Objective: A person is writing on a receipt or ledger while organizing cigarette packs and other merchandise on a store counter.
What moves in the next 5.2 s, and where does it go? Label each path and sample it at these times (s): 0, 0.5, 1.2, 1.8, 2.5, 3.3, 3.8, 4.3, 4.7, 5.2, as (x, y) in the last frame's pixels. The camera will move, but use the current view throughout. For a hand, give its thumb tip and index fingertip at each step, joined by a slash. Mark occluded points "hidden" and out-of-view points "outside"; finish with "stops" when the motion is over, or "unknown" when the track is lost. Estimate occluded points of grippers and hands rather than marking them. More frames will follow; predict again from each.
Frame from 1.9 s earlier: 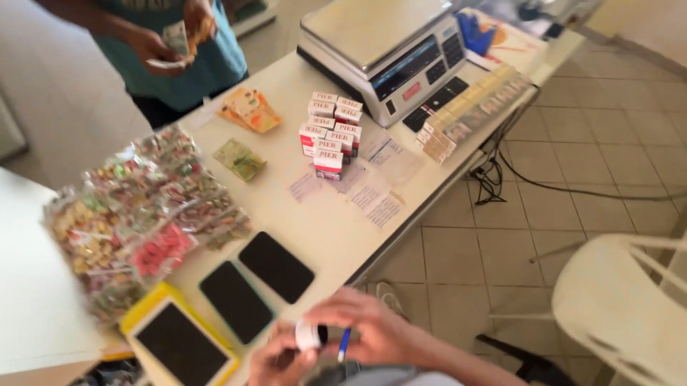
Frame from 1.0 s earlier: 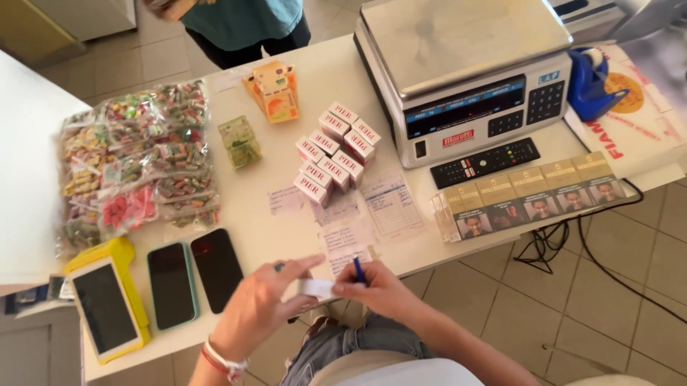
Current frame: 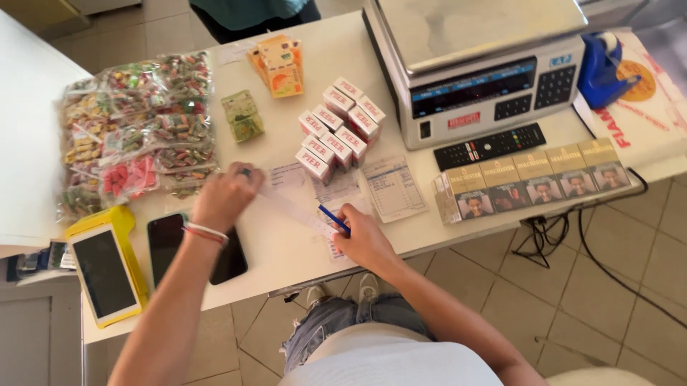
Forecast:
blue ballpoint pen: (335, 220) (338, 224) (352, 209) (333, 217) (333, 216) (334, 215) (333, 214) (328, 213) stops
roll of white label tape: (261, 189) (242, 174) stops
left hand: (249, 182)/(259, 179) (332, 257)/(324, 232) (315, 265)/(297, 227) (315, 283)/(294, 227) stops
right hand: (335, 241)/(336, 232) (333, 229)/(343, 238) (313, 218)/(322, 214) (306, 219)/(305, 227) (309, 219)/(306, 228) (310, 218)/(307, 227) (308, 216)/(307, 224) (301, 217)/(299, 224) stops

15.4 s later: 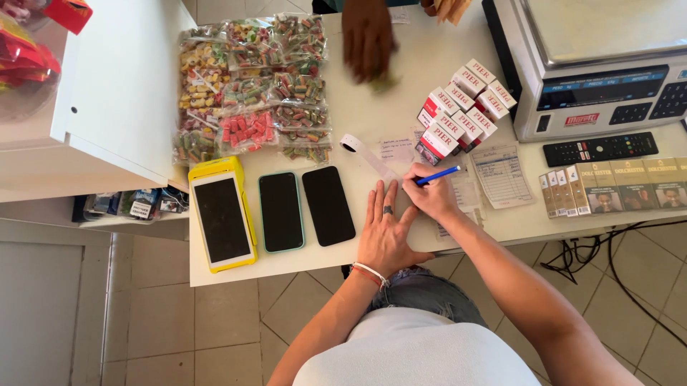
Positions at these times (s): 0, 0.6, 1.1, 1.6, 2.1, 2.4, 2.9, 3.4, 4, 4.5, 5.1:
blue ballpoint pen: (437, 176) (438, 175) (438, 174) (439, 176) (432, 170) (430, 171) (430, 171) (430, 170) (431, 172) (470, 190) (461, 195)
right hand: (404, 178)/(406, 184) (405, 176)/(406, 181) (408, 176)/(408, 182) (411, 176)/(410, 181) (400, 174)/(401, 181) (398, 175)/(402, 182) (401, 174)/(403, 182) (402, 173)/(404, 181) (404, 172)/(404, 179) (432, 186)/(432, 185) (429, 194)/(428, 194)

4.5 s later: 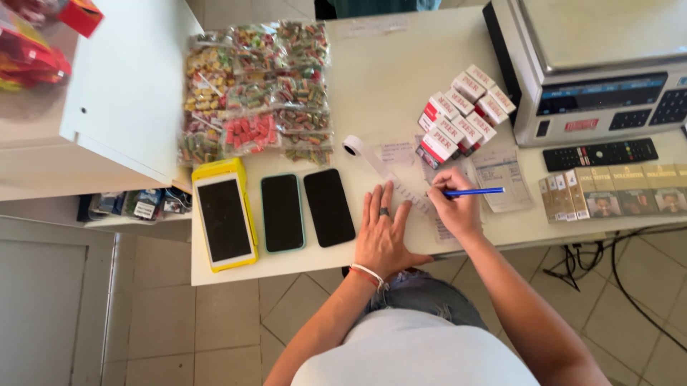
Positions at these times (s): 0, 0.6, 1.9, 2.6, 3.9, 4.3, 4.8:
blue ballpoint pen: (469, 192) (460, 197) (432, 173) (425, 171) (424, 171) (424, 173) (417, 166)
left hand: (431, 262)/(409, 202) (434, 260)/(415, 206) (432, 265)/(415, 207) (423, 252)/(399, 209) stops
right hand: (431, 189)/(431, 187) (428, 196)/(427, 197) (399, 171)/(400, 168) (393, 173)/(397, 181) (396, 170)/(398, 178) (397, 170)/(398, 177) (387, 167)/(390, 175)

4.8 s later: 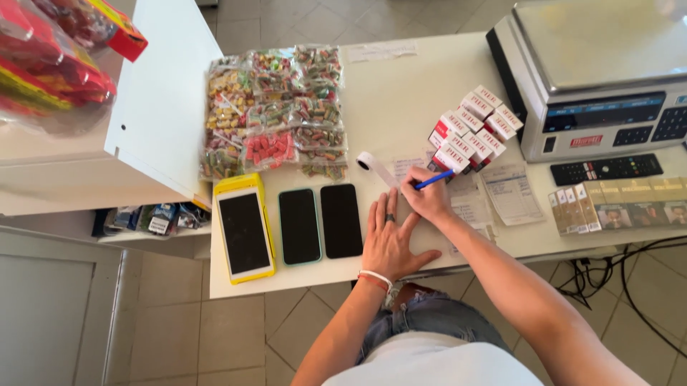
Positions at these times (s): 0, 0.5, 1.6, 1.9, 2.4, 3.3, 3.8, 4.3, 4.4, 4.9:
blue ballpoint pen: (432, 180) (432, 179) (433, 180) (433, 178) (430, 172) (427, 175) (428, 174) (428, 174) (429, 176) (469, 185)
left hand: (442, 258)/(421, 215) (442, 256)/(420, 214) (443, 254)/(420, 214) (443, 254)/(420, 215) (431, 242)/(411, 203) (432, 239)/(409, 210) (432, 239)/(409, 209) (433, 238)/(410, 208) (433, 238)/(410, 208) (433, 236)/(416, 198)
right hand: (403, 181)/(405, 188) (403, 181)/(405, 189) (407, 179)/(409, 186) (407, 179)/(410, 186) (402, 176)/(405, 182) (400, 178)/(404, 185) (402, 177)/(405, 185) (404, 176)/(408, 184) (404, 176)/(408, 184) (442, 194)/(442, 185)

